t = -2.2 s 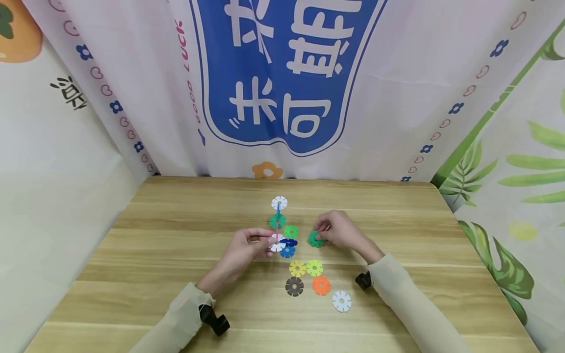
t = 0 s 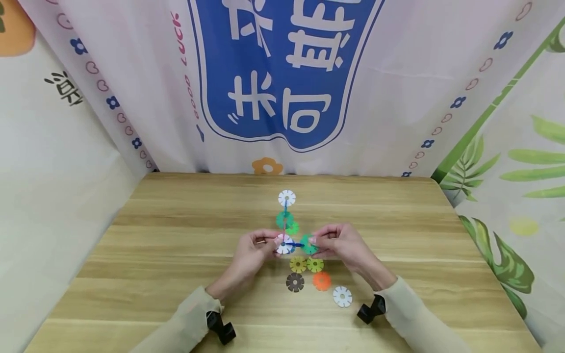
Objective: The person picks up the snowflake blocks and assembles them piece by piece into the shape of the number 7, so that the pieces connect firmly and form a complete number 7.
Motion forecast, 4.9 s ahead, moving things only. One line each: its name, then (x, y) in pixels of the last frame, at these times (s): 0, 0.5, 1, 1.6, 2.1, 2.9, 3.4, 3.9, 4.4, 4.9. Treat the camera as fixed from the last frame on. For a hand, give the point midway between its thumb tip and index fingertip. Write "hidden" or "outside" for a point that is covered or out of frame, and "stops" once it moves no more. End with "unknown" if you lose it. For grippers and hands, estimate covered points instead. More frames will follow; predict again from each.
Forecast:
multicolored snowflake block assembly: (285, 224) (286, 229) (285, 229) (281, 229) (285, 229) (287, 229) (286, 229) (284, 232) (275, 228) (274, 228)
teal snowflake block: (309, 245) (311, 251) (308, 254) (306, 250) (310, 247) (311, 250) (309, 251) (307, 254) (297, 249) (297, 247)
left hand: (274, 241) (275, 247) (273, 246) (272, 245) (277, 244) (276, 249) (274, 250) (274, 253) (264, 247) (263, 245)
right hand: (303, 242) (306, 251) (302, 251) (301, 248) (304, 245) (306, 250) (304, 251) (302, 253) (307, 261) (308, 266)

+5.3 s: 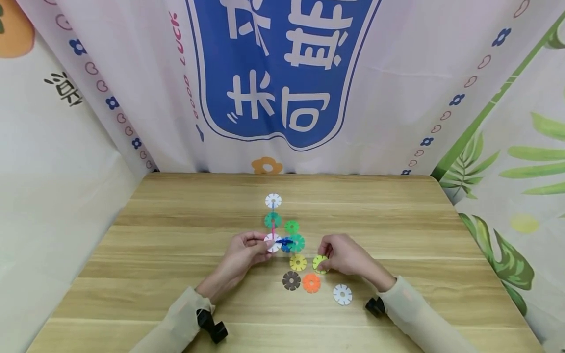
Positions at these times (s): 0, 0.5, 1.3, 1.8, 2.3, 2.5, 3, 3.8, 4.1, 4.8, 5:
lime yellow snowflake block: (320, 263) (316, 249) (310, 240) (309, 240) (310, 236) (313, 236) (312, 240) stops
right hand: (312, 263) (312, 246) (308, 241) (306, 241) (307, 238) (310, 238) (309, 245) stops

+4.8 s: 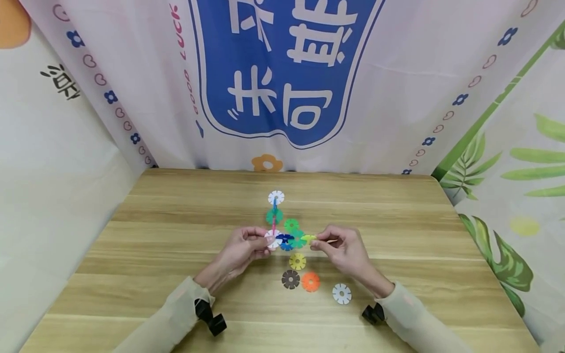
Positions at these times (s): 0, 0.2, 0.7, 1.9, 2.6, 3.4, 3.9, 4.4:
multicolored snowflake block assembly: (275, 222) (276, 223) (278, 216) (256, 206) (253, 202) (259, 201) (264, 203) (265, 205)
teal snowflake block: (298, 239) (298, 241) (298, 237) (273, 226) (271, 224) (276, 224) (280, 226) (281, 229)
lime yellow snowflake block: (309, 238) (308, 240) (309, 237) (283, 228) (281, 228) (287, 227) (291, 229) (291, 233)
white snowflake block: (342, 293) (342, 293) (342, 293) (343, 293) (320, 268) (307, 234) (304, 235) (303, 239)
left hand: (264, 240) (265, 241) (269, 236) (262, 230) (261, 227) (266, 229) (269, 230) (270, 235)
right hand: (306, 245) (306, 246) (308, 244) (333, 295) (315, 264) (304, 234) (302, 234) (301, 238)

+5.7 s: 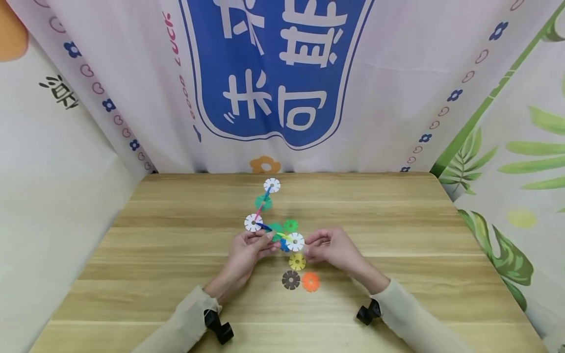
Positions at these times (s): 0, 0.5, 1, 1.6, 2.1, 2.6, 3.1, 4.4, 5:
lime yellow snowflake block: (283, 236) (280, 232) (279, 232) (280, 230) (280, 227) (281, 225) (282, 226) (283, 231) (283, 232)
white snowflake block: (295, 242) (291, 236) (291, 237) (291, 234) (292, 231) (291, 229) (293, 230) (294, 236) (295, 237)
orange snowflake block: (311, 281) (310, 280) (311, 282) (311, 255) (310, 235) (310, 233) (308, 235) (304, 238) (305, 240)
right hand: (297, 251) (301, 282) (302, 281) (304, 253) (306, 239) (306, 239) (305, 240) (300, 242) (301, 246)

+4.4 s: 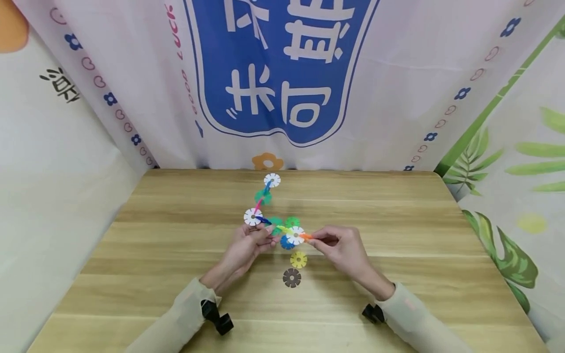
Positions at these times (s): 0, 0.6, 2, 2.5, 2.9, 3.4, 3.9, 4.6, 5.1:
multicolored snowflake block assembly: (260, 202) (261, 201) (256, 196) (230, 188) (240, 185) (252, 185) (250, 178) stops
teal snowflake block: (275, 226) (275, 226) (269, 219) (242, 214) (243, 213) (248, 210) (252, 205) (258, 203) (257, 206)
lime yellow snowflake block: (284, 229) (285, 230) (280, 223) (252, 218) (250, 221) (253, 219) (258, 214) (266, 210) (265, 212)
white snowflake block: (296, 234) (297, 236) (291, 227) (262, 224) (258, 230) (258, 230) (266, 223) (275, 218) (275, 219)
orange snowflake block: (306, 236) (307, 239) (303, 231) (272, 228) (263, 237) (264, 239) (271, 232) (283, 226) (284, 226)
bright green snowflake block: (292, 223) (292, 223) (292, 223) (292, 223) (292, 222) (296, 225) (297, 223) (301, 234) (299, 234)
left hand: (263, 231) (264, 230) (280, 233) (258, 230) (249, 235) (249, 232) (255, 227) (264, 223) (265, 224)
right hand: (302, 240) (303, 244) (296, 235) (291, 232) (288, 221) (290, 226) (292, 221) (299, 237) (296, 236)

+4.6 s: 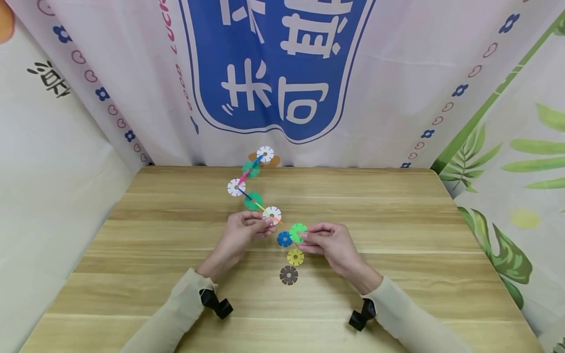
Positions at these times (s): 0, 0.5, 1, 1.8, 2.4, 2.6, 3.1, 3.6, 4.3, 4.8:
multicolored snowflake block assembly: (246, 175) (244, 178) (242, 181) (239, 187) (238, 189) (239, 182) (224, 180) (224, 180) (229, 179) (233, 176)
teal snowflake block: (254, 201) (253, 204) (252, 207) (250, 214) (249, 215) (248, 210) (231, 205) (231, 205) (236, 203) (240, 201)
lime yellow snowflake block: (262, 208) (262, 210) (261, 213) (258, 218) (258, 221) (257, 217) (238, 211) (239, 212) (245, 210) (248, 207)
white snowflake block: (272, 216) (272, 217) (272, 220) (270, 225) (269, 228) (267, 224) (248, 217) (248, 219) (254, 216) (257, 214)
orange snowflake block: (280, 224) (281, 223) (281, 225) (279, 231) (278, 234) (276, 231) (257, 224) (257, 225) (262, 223) (266, 220)
bright green snowflake block: (298, 232) (296, 232) (293, 233) (290, 237) (289, 240) (287, 238) (265, 230) (265, 231) (271, 229) (275, 226)
left hand: (261, 221) (262, 222) (262, 225) (259, 230) (258, 233) (258, 229) (239, 222) (238, 223) (244, 220) (248, 217)
right hand: (296, 235) (293, 234) (291, 234) (287, 238) (285, 240) (283, 238) (283, 243) (277, 239) (282, 238) (288, 238)

